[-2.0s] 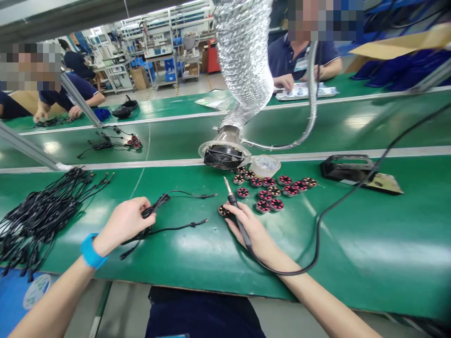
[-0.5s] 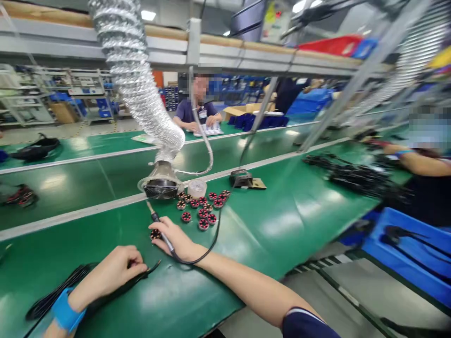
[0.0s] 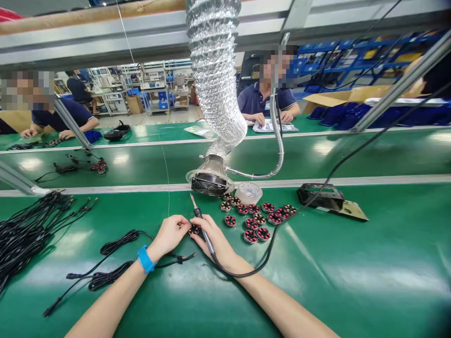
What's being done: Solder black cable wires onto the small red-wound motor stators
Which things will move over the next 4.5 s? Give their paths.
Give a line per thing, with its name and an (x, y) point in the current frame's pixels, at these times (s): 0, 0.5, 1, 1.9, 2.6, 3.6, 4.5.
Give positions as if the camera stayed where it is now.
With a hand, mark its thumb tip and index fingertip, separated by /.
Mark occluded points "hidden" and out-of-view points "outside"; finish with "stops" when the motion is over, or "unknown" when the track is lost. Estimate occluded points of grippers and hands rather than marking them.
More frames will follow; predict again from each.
left hand: (192, 223)/(192, 228) (190, 216)/(187, 224) (196, 227)/(188, 235) (195, 236)/(189, 239) (193, 226)/(190, 232) (182, 248)/(177, 254) (183, 229)/(180, 236)
right hand: (196, 234)/(191, 223) (196, 235)/(190, 223) (196, 236)/(191, 222) (195, 233)/(191, 223) (194, 234)/(191, 223) (193, 235)/(193, 221) (186, 228)/(188, 219)

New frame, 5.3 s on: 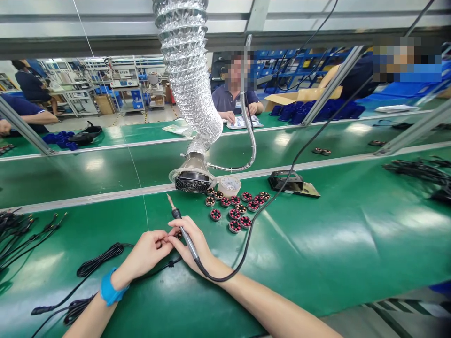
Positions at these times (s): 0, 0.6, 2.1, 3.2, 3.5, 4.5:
soldering iron: (186, 237) (188, 236) (211, 234) (210, 233) (212, 231) (185, 232)
left hand: (175, 244)/(170, 251) (173, 243)/(171, 250) (167, 230)/(166, 236) stops
right hand: (172, 238)/(169, 226) (174, 234)/(171, 226) (191, 227)/(184, 232) (189, 228)/(183, 231) (192, 225)/(185, 228) (175, 228)/(167, 217)

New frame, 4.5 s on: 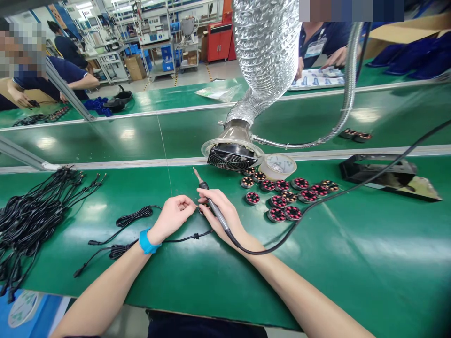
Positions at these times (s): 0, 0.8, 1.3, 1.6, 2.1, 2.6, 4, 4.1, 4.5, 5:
soldering iron: (216, 210) (248, 215) (249, 216) (250, 216) (241, 217) (219, 213) (216, 213) (216, 213) (219, 212) (246, 213)
right hand: (205, 204)/(197, 192) (223, 204)/(215, 209) (224, 204)/(215, 208) (226, 204)/(216, 208) (218, 202)/(210, 202) (206, 205)/(198, 193) (205, 208)/(197, 195) (204, 209)/(197, 196) (207, 208)/(200, 193) (221, 199)/(217, 197)

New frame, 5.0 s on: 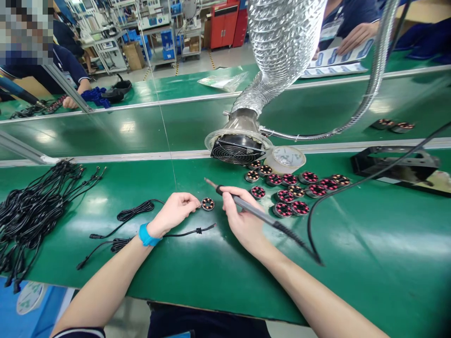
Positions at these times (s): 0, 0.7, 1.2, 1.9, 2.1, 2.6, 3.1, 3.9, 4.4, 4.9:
soldering iron: (252, 208) (257, 217) (262, 214) (259, 213) (230, 210) (214, 212) (214, 215) (264, 229) (257, 229) (257, 227)
bundled black cable: (135, 210) (137, 210) (138, 209) (139, 210) (138, 210) (132, 211) (127, 215) (133, 211) stops
right hand: (226, 194)/(221, 192) (228, 205)/(220, 211) (233, 202)/(224, 206) (230, 199)/(222, 201) (215, 199)/(208, 191) (205, 205)/(196, 193) (207, 208)/(196, 196) (236, 213)/(227, 221) (230, 215)/(221, 221) (231, 213)/(221, 220)

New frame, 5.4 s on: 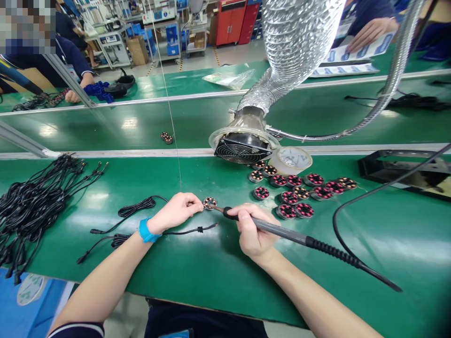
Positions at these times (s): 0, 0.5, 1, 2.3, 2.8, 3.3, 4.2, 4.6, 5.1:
soldering iron: (269, 227) (270, 224) (270, 228) (274, 223) (272, 216) (288, 227) (285, 218) (235, 212) (222, 207)
bundled black cable: (137, 207) (136, 208) (129, 216) hidden hidden (134, 222) (134, 222) (134, 222) (132, 214)
thin solder wire: (179, 169) (178, 167) (177, 163) (186, 163) stops
left hand: (205, 207)/(203, 212) (205, 206)/(202, 212) (204, 205)/(201, 211) (198, 131)/(191, 127) unknown
right hand: (240, 210)/(228, 216) (241, 207)/(229, 209) (248, 207)/(235, 207) (265, 216)/(260, 202) (262, 215)/(256, 199) (271, 209)/(269, 195) (264, 203)/(270, 188) (222, 204)/(216, 192) (213, 207)/(206, 192)

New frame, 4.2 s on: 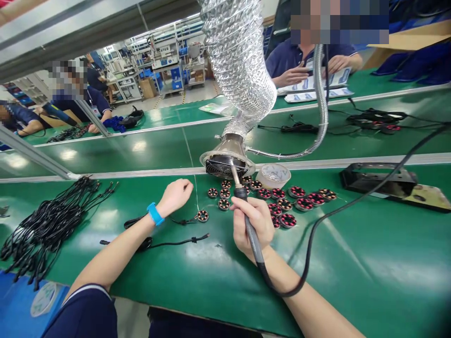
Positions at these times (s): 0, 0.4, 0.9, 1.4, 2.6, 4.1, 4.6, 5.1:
soldering iron: (248, 221) (219, 220) (211, 217) (211, 216) (212, 217) (308, 228) (222, 210) (219, 215)
bundled black cable: (134, 223) (134, 223) (135, 217) (138, 217) (142, 221) (141, 208) (140, 203) (140, 203)
red-wound motor stator: (203, 216) (203, 216) (204, 215) (205, 215) (203, 212) (201, 213) (199, 213) (193, 191)
red-wound motor stator: (223, 204) (223, 204) (223, 204) (223, 204) (223, 204) (223, 204) (219, 208) (213, 213)
left hand: (194, 187)/(196, 191) (195, 219)/(193, 224) (196, 214)/(196, 220) (197, 214)/(197, 220) (195, 202)/(194, 207) (141, 210)/(139, 207) (198, 220)/(199, 211) (194, 204)/(196, 205)
right hand: (237, 210)/(233, 197) (210, 214)/(203, 203) (204, 218)/(197, 205) (206, 218)/(198, 205) (210, 214)/(199, 203) (284, 201)/(275, 200) (226, 214)/(208, 203) (216, 216)/(203, 204)

